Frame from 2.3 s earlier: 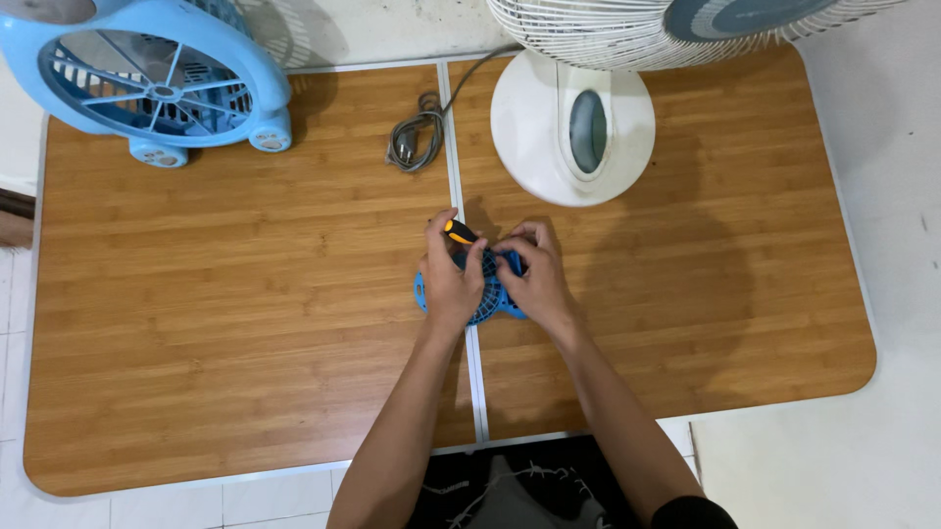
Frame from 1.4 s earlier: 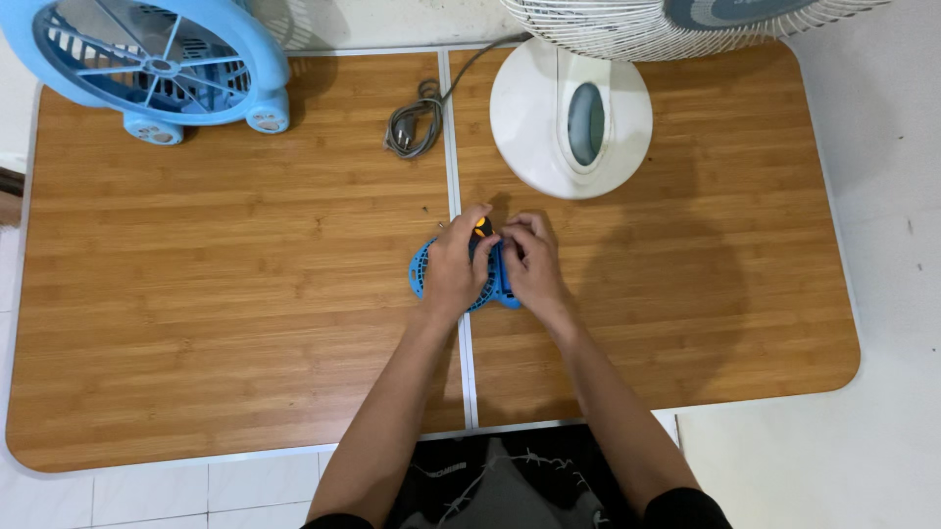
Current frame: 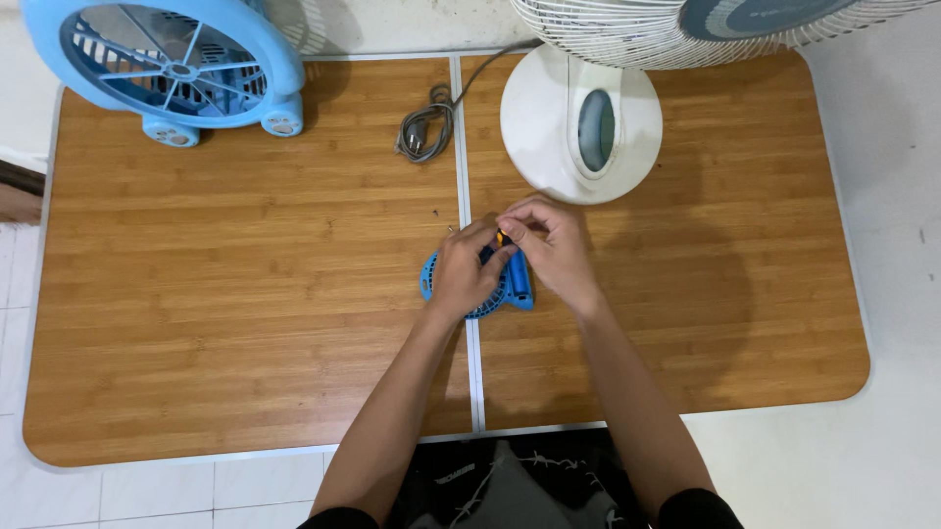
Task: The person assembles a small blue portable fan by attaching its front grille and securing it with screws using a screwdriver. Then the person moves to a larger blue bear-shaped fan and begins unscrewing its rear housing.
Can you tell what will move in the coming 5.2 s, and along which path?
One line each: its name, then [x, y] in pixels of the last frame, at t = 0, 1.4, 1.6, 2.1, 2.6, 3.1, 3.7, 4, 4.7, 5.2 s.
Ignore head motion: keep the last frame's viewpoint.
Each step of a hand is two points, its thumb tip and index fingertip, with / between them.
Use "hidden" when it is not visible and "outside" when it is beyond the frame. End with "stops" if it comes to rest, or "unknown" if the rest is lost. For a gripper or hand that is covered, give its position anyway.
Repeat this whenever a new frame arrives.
right hand: [504, 223]/[503, 220] [508, 229]/[505, 215] [503, 232]/[520, 222] [487, 236]/[499, 212] [511, 235]/[494, 215] [504, 236]/[510, 221] [507, 234]/[508, 211] [508, 225]/[490, 211] [500, 230]/[527, 220] [508, 224]/[490, 213]

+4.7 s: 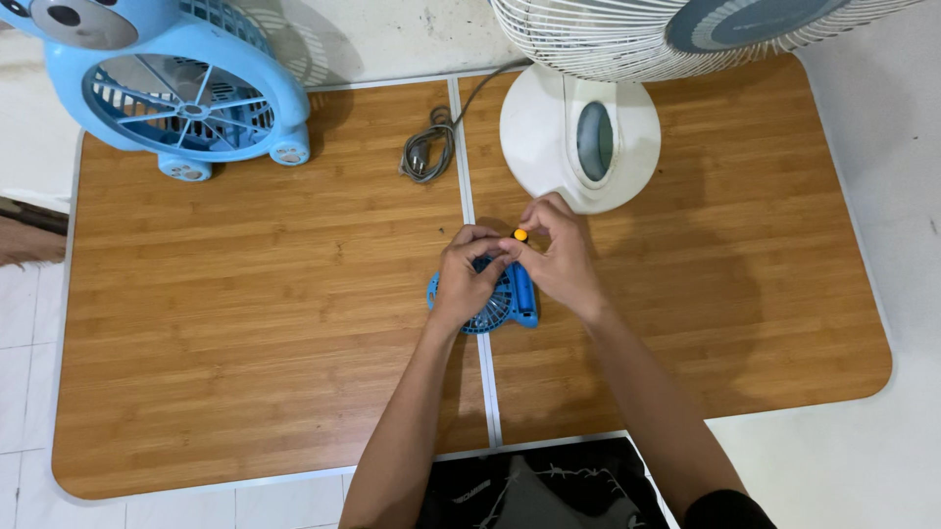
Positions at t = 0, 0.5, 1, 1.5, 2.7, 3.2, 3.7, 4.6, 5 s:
right hand: [501, 245]/[527, 234] [509, 239]/[491, 229] [506, 249]/[504, 236] [500, 251]/[513, 237] [517, 247]/[509, 233] [511, 246]/[506, 230] [511, 246]/[512, 226] [512, 246]/[501, 228] [512, 242]/[511, 224]

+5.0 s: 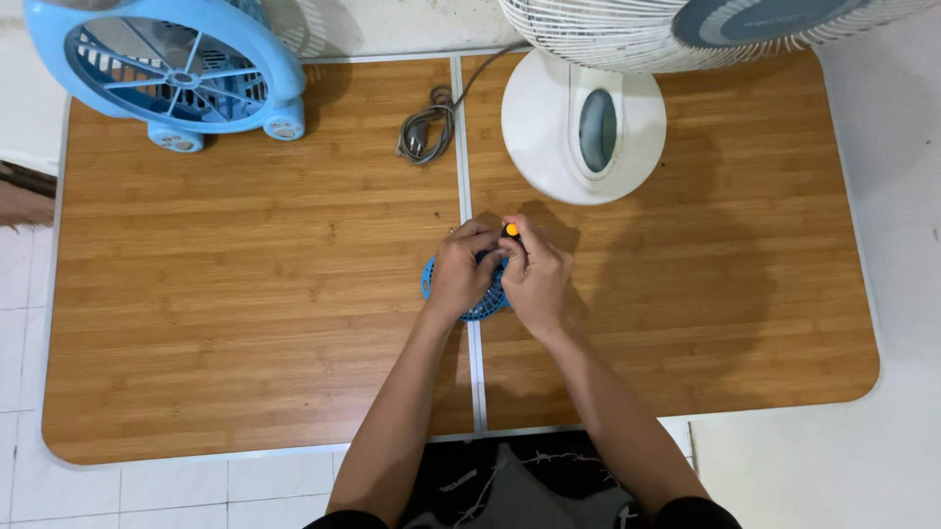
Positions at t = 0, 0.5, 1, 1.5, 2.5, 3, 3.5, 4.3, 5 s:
small blue portable fan: [476, 282] [483, 288] [467, 290] [490, 295] [495, 306] stops
black and yellow screwdriver: [509, 238] [497, 228] [382, 249] [408, 264] [388, 236] [390, 240] [405, 240] [468, 241] [471, 246]
left hand: [506, 251]/[507, 235] [502, 244]/[491, 245] [400, 255]/[401, 248] [428, 271]/[426, 261] [405, 239]/[393, 235] [407, 242]/[397, 240] [424, 243]/[404, 236] [481, 248]/[462, 229] [487, 249]/[467, 234]
right hand: [508, 234]/[509, 216] [514, 230]/[525, 191] [452, 300]/[442, 260] [476, 283]/[493, 244] [462, 248]/[466, 240] [455, 244]/[456, 240] [512, 236]/[510, 230] [512, 254]/[506, 245] [514, 258]/[509, 249]

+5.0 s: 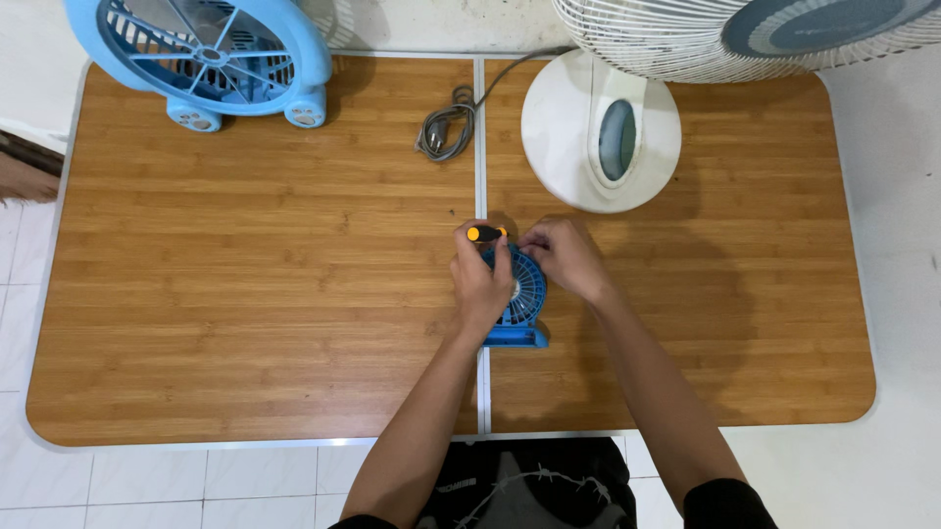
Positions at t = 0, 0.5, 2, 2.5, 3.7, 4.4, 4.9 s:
black and yellow screwdriver: [490, 234] [501, 234] [516, 232] [527, 229] [526, 230] [528, 227] [536, 227]
left hand: [505, 238]/[486, 222] [513, 239]/[493, 220] [519, 240]/[513, 219] [522, 241]/[522, 219] [523, 238]/[522, 221] [526, 241]/[522, 219] [528, 244]/[525, 220]
right hand: [528, 250]/[523, 241] [522, 242]/[520, 237] [549, 213]/[534, 199] [546, 227]/[520, 215] [529, 225]/[516, 209] [513, 224]/[539, 214] [507, 214]/[543, 236]

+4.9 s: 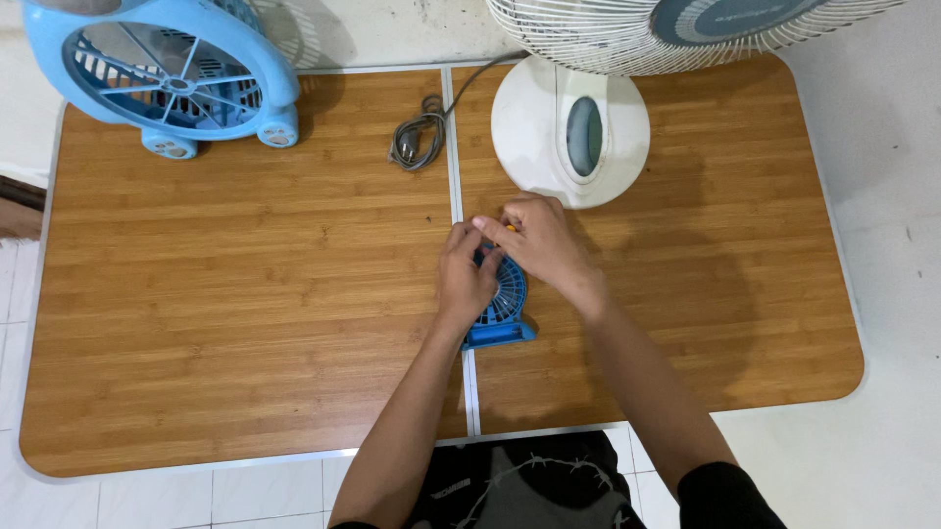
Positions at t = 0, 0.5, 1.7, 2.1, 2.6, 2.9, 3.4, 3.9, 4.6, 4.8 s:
right hand: [478, 224]/[515, 242] [506, 232]/[488, 220] [496, 234]/[499, 223] [492, 233]/[505, 225] [490, 231]/[507, 223] [503, 241]/[490, 222] [504, 233]/[490, 222] [502, 240]/[488, 225] [496, 236]/[496, 215] [491, 234]/[498, 211]

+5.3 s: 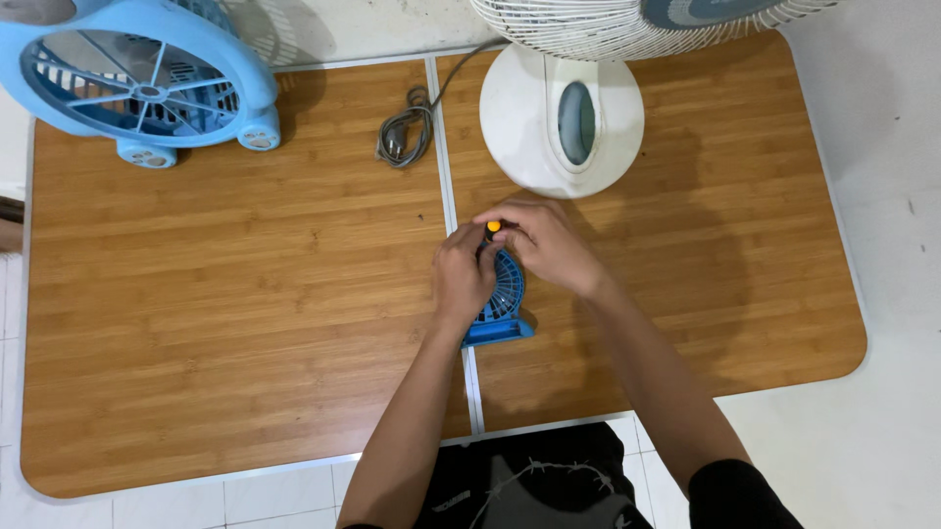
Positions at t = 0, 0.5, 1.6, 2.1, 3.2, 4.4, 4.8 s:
black and yellow screwdriver: [493, 232] [491, 227] [486, 235] [489, 230] [497, 232] [364, 246] [369, 253]
left hand: [496, 239]/[491, 231] [492, 241]/[489, 230] [486, 245]/[488, 232] [486, 245]/[486, 224] [484, 243]/[489, 226] [382, 246]/[367, 240] [386, 250]/[373, 247]
right hand: [502, 235]/[480, 218] [492, 231]/[484, 213] [494, 233]/[479, 217] [480, 231]/[492, 212] [484, 233]/[495, 218] [430, 228]/[431, 219] [429, 222]/[434, 216]

